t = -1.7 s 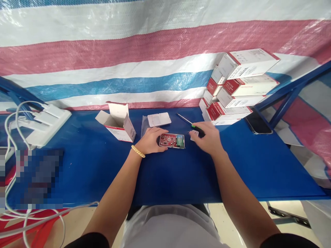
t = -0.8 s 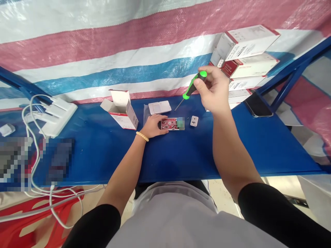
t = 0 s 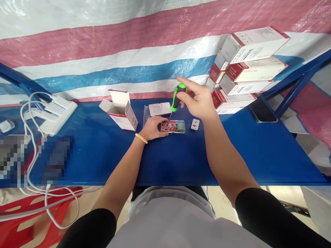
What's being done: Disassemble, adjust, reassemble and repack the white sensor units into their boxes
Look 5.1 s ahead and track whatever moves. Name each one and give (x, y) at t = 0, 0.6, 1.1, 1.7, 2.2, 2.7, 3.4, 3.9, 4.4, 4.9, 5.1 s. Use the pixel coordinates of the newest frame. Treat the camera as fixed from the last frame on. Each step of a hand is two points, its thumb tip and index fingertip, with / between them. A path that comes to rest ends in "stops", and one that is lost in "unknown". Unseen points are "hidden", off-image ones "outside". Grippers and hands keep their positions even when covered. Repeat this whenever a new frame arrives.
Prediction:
green and black screwdriver: (175, 102) (175, 103) (173, 106) (169, 92) (164, 92) stops
red circuit board with green module: (172, 127) (172, 127) (172, 126) (170, 114) (168, 111) stops
white sensor housing base: (173, 132) (173, 132) (173, 131) (171, 118) (170, 115) stops
left hand: (167, 133)/(168, 120) (168, 134)/(168, 120) (169, 133)/(168, 120) (167, 120)/(165, 110) (167, 117)/(162, 106) (166, 116)/(162, 106) (166, 115)/(161, 106) (166, 116)/(161, 106) stops
right hand: (177, 94)/(173, 78) (178, 94)/(174, 77) (175, 97)/(167, 88) (163, 79)/(164, 68) (158, 78)/(160, 81) (163, 83)/(161, 80) (155, 77)/(167, 83) (158, 78)/(165, 84) (161, 86)/(161, 82) (161, 90)/(157, 79) (158, 81)/(164, 81)

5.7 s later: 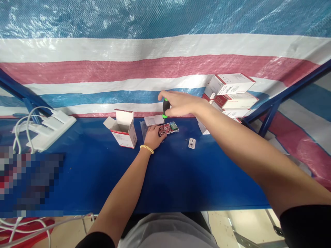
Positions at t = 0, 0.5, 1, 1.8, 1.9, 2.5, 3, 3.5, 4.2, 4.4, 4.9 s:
green and black screwdriver: (165, 114) (166, 113) (198, 119) (192, 130) (192, 127) (197, 120) (198, 129) (198, 135) (202, 138) stops
left hand: (165, 134)/(162, 126) (165, 134)/(162, 126) (165, 135)/(163, 126) (164, 131)/(165, 132) (161, 129)/(163, 130) (160, 128)/(162, 126) (158, 130)/(159, 125) (164, 131)/(163, 127) (172, 137)/(171, 133) (161, 133)/(161, 129) (162, 137)/(161, 133)
right hand: (164, 113)/(160, 102) (165, 108)/(163, 106) (204, 113)/(207, 112) (201, 126)/(202, 128) (200, 122)/(201, 125) (201, 121)/(208, 121) (198, 131)/(206, 131) (199, 138)/(200, 136) (186, 135)/(184, 138) (188, 135)/(187, 137) (185, 138)/(185, 135)

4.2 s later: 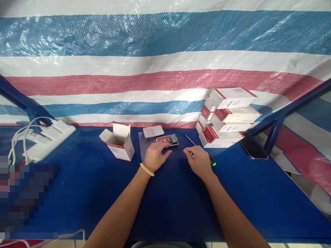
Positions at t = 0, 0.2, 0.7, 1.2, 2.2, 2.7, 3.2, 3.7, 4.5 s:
red circuit board with green module: (167, 141) (167, 141) (166, 141) (165, 146) (170, 154) (170, 155) (170, 156) (168, 151) (171, 153)
white sensor housing base: (169, 145) (168, 145) (167, 146) (166, 151) (171, 160) (170, 163) (170, 164) (172, 155) (175, 156)
left hand: (170, 150)/(170, 145) (160, 145)/(160, 141) (161, 149)/(160, 145) (159, 152)/(159, 139) (167, 161)/(166, 146) (166, 162)/(167, 146) (167, 163)/(169, 147) (166, 159)/(164, 143) (169, 160)/(168, 147)
right hand: (185, 149)/(183, 152) (188, 148)/(187, 150) (185, 151)/(185, 148) (187, 152)/(185, 146) (178, 161)/(176, 150) (177, 162)/(176, 151) (177, 164)/(178, 154) (180, 157)/(179, 151) (181, 149)/(179, 147)

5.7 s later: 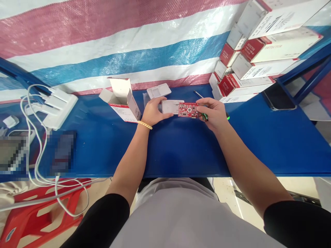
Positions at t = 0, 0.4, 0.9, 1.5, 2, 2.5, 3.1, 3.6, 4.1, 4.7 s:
red circuit board with green module: (190, 110) (189, 110) (187, 110) (187, 105) (187, 106) (183, 113) (209, 96) (193, 103) (188, 111) (185, 114)
white sensor housing base: (172, 107) (170, 106) (170, 106) (170, 106) (170, 106) (170, 106) (172, 105) (172, 105) (174, 106) (183, 116)
left hand: (172, 114)/(167, 99) (169, 112)/(164, 102) (183, 114)/(180, 98) (180, 108)/(180, 109) (179, 107)/(179, 108) (179, 105)/(176, 104) (167, 109)/(165, 97) (169, 114)/(166, 99) (174, 115)/(172, 94) (182, 120)/(185, 101)
right hand: (195, 108)/(197, 103) (195, 107)/(198, 102) (192, 108)/(196, 102) (197, 106)/(207, 99) (193, 109)/(202, 103) (186, 113)/(185, 113) (215, 88)/(210, 98) (195, 103)/(196, 99) (190, 110)/(187, 106) (187, 110)/(189, 108)

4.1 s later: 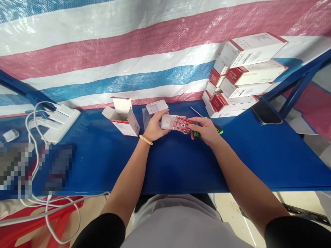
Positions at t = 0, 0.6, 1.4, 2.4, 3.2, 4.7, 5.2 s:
red circuit board with green module: (184, 125) (181, 128) (176, 125) (181, 126) (182, 123) (182, 124) (181, 132)
white sensor housing base: (171, 122) (179, 131) (180, 125) (182, 131) (181, 118) (183, 130) (182, 137)
left hand: (171, 129)/(169, 110) (179, 134)/(181, 117) (176, 132)/(175, 124) (180, 134)/(178, 125) (181, 131)/(182, 126) (182, 134)/(178, 125) (176, 140)/(180, 126)
right hand: (186, 125)/(183, 121) (183, 125)/(185, 123) (188, 128)/(192, 115) (188, 122)/(189, 119) (189, 122)/(190, 116) (189, 118)/(188, 119) (182, 126)/(189, 128)

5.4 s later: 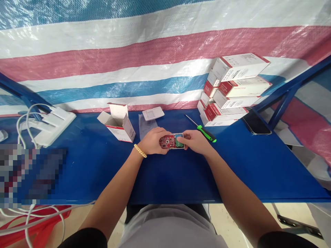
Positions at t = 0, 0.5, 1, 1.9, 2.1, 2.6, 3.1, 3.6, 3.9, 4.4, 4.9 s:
left hand: (168, 149)/(173, 135) (171, 152)/(174, 136) (168, 144)/(166, 129) (174, 138)/(176, 137) (172, 139)/(173, 139) (158, 135)/(160, 135) (160, 136)/(164, 136) (165, 139)/(167, 139) (167, 141)/(169, 140) stops
right hand: (176, 138)/(181, 141) (187, 130)/(186, 130) (189, 127)/(188, 129) (174, 133)/(174, 139) (173, 135)/(171, 139) (174, 152)/(172, 138) (175, 150)/(169, 140) stops

